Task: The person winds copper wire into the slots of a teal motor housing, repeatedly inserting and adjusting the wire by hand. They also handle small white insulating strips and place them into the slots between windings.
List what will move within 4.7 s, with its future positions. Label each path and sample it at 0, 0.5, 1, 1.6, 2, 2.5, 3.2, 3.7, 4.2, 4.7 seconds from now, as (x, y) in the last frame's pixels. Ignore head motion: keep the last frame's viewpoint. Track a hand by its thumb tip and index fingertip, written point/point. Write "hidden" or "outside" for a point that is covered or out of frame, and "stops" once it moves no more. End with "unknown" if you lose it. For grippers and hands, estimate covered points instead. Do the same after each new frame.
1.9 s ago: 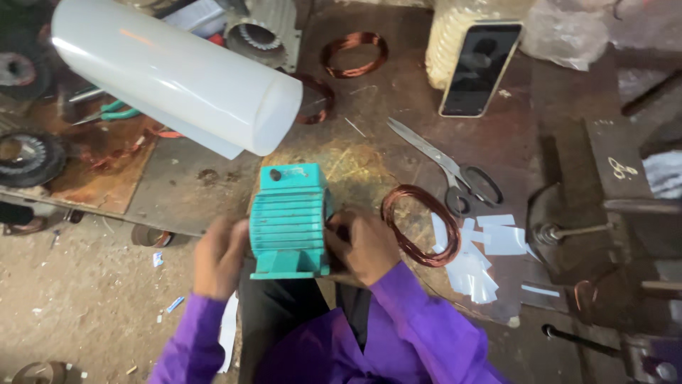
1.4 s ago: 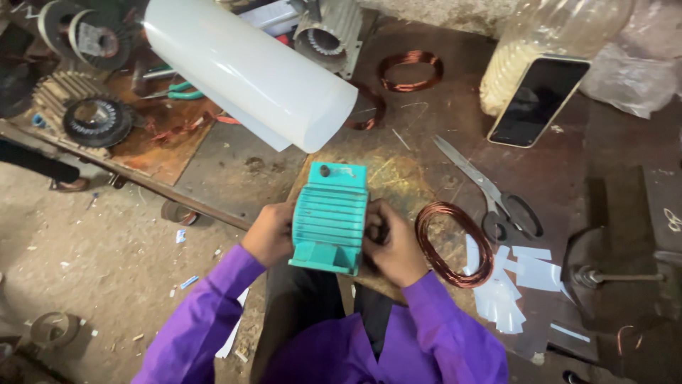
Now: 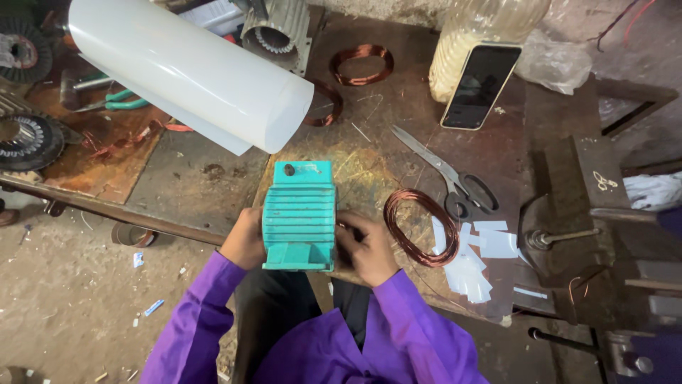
left hand: (288, 236)/(291, 217) (292, 238)/(292, 216) (268, 234)/(260, 227) (255, 249)/(247, 232) (254, 257)/(247, 243) (243, 251)/(234, 239) (271, 231)/(275, 217) (272, 235)/(274, 221) (266, 228)/(266, 226) (251, 210)/(248, 211)
right hand: (335, 229)/(330, 217) (336, 244)/(321, 226) (332, 227)/(333, 214) (331, 230)/(330, 221) (340, 235)/(336, 217) (349, 236)/(344, 216) (327, 236)/(320, 219) (327, 240)/(316, 223) (331, 240)/(318, 225) (329, 225)/(343, 205)

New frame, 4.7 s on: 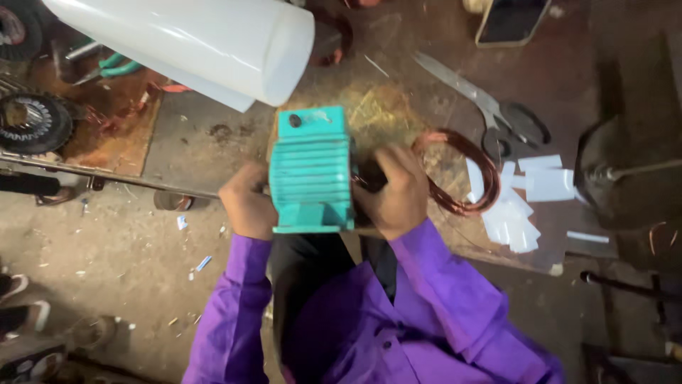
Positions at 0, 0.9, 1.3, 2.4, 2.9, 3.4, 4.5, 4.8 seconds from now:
teal motor housing: (311, 173) (298, 172) (292, 167) (293, 178) (293, 179) (295, 169) (291, 167) (297, 167)
left hand: (271, 174)/(269, 176) (283, 157)/(275, 128) (271, 159)/(268, 145) (277, 178)/(269, 167) (282, 185)/(277, 163) (278, 169)/(278, 154) (274, 170)/(267, 160) (280, 172)/(277, 160)
right hand: (353, 185)/(366, 162) (335, 171)/(346, 131) (333, 185)/(344, 161) (332, 188)/(338, 174) (331, 187)/(333, 165) (338, 183)/(341, 165) (334, 183)/(345, 174) (338, 180)/(349, 172)

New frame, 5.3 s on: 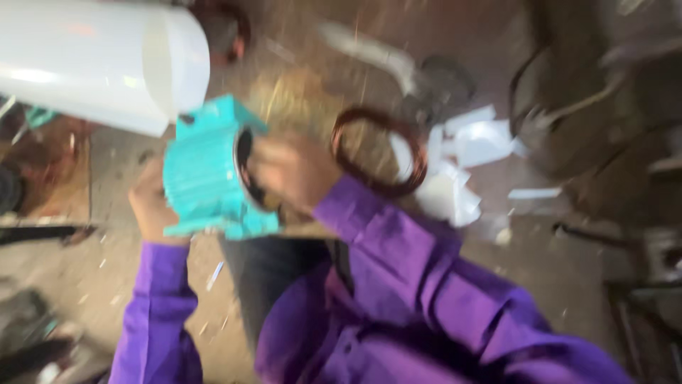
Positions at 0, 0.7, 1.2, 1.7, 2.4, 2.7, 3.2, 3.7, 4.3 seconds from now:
teal motor housing: (213, 171) (220, 170) (221, 165) (220, 160) (226, 157) (213, 167) (227, 171) (217, 167) (227, 162)
left hand: (200, 179)/(192, 166) (211, 181)/(205, 164) (210, 175)/(203, 164) (217, 165)/(211, 151) (217, 160)/(217, 150) (204, 171)/(199, 159) (229, 180)/(218, 154) (213, 167)/(203, 153) (225, 165)/(219, 153)
right hand: (256, 178)/(248, 168) (258, 174)/(256, 169) (258, 167)/(265, 153) (261, 163)/(262, 147) (267, 159)/(275, 143) (259, 175)/(257, 168) (256, 167)/(239, 152) (258, 163)/(250, 146) (277, 160)/(276, 155)

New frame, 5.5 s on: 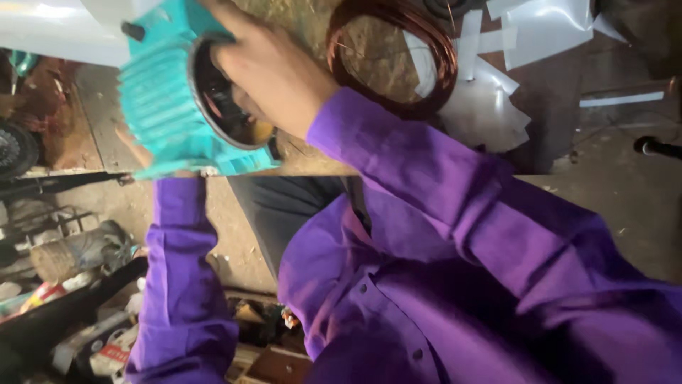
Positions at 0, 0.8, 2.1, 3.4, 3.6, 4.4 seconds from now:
teal motor housing: (186, 94) (189, 94) (196, 90) (195, 114) stops
left hand: (191, 106)/(181, 93) (193, 121)/(180, 108) (189, 106)/(185, 101) (135, 144)/(133, 138) (179, 203)/(177, 199) (337, 239)/(343, 211)
right hand: (249, 87)/(241, 74) (234, 101)/(241, 108) (247, 78)/(251, 68) (254, 171)/(262, 146) (440, 161)/(450, 153) (384, 216)/(371, 194)

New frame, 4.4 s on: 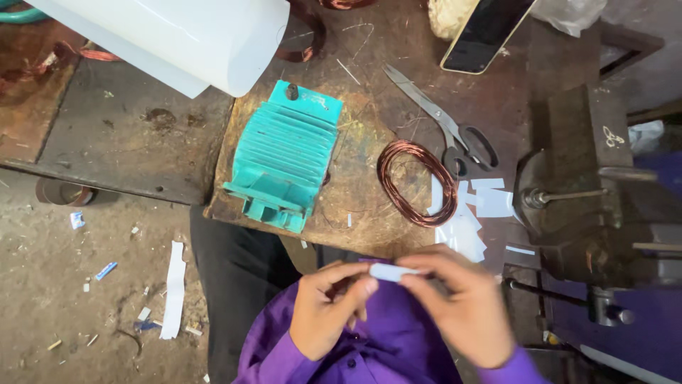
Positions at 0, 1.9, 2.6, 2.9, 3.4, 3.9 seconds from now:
teal motor housing: (285, 156) (285, 156) (285, 156) (285, 156) (285, 156) (266, 149)
small white insulating strip: (391, 273) hidden (353, 284) (346, 275) (341, 163) hidden
left hand: (369, 289)/(374, 270) (327, 286)/(327, 281) (338, 291)/(336, 280) (338, 279)/(338, 271) (200, 163)/(194, 146) (249, 124)/(257, 102)
right hand: (413, 278)/(412, 260) (333, 276)/(333, 257) (351, 289)/(353, 278) (358, 281)/(358, 270) (344, 170)/(350, 162) (315, 164)/(324, 158)

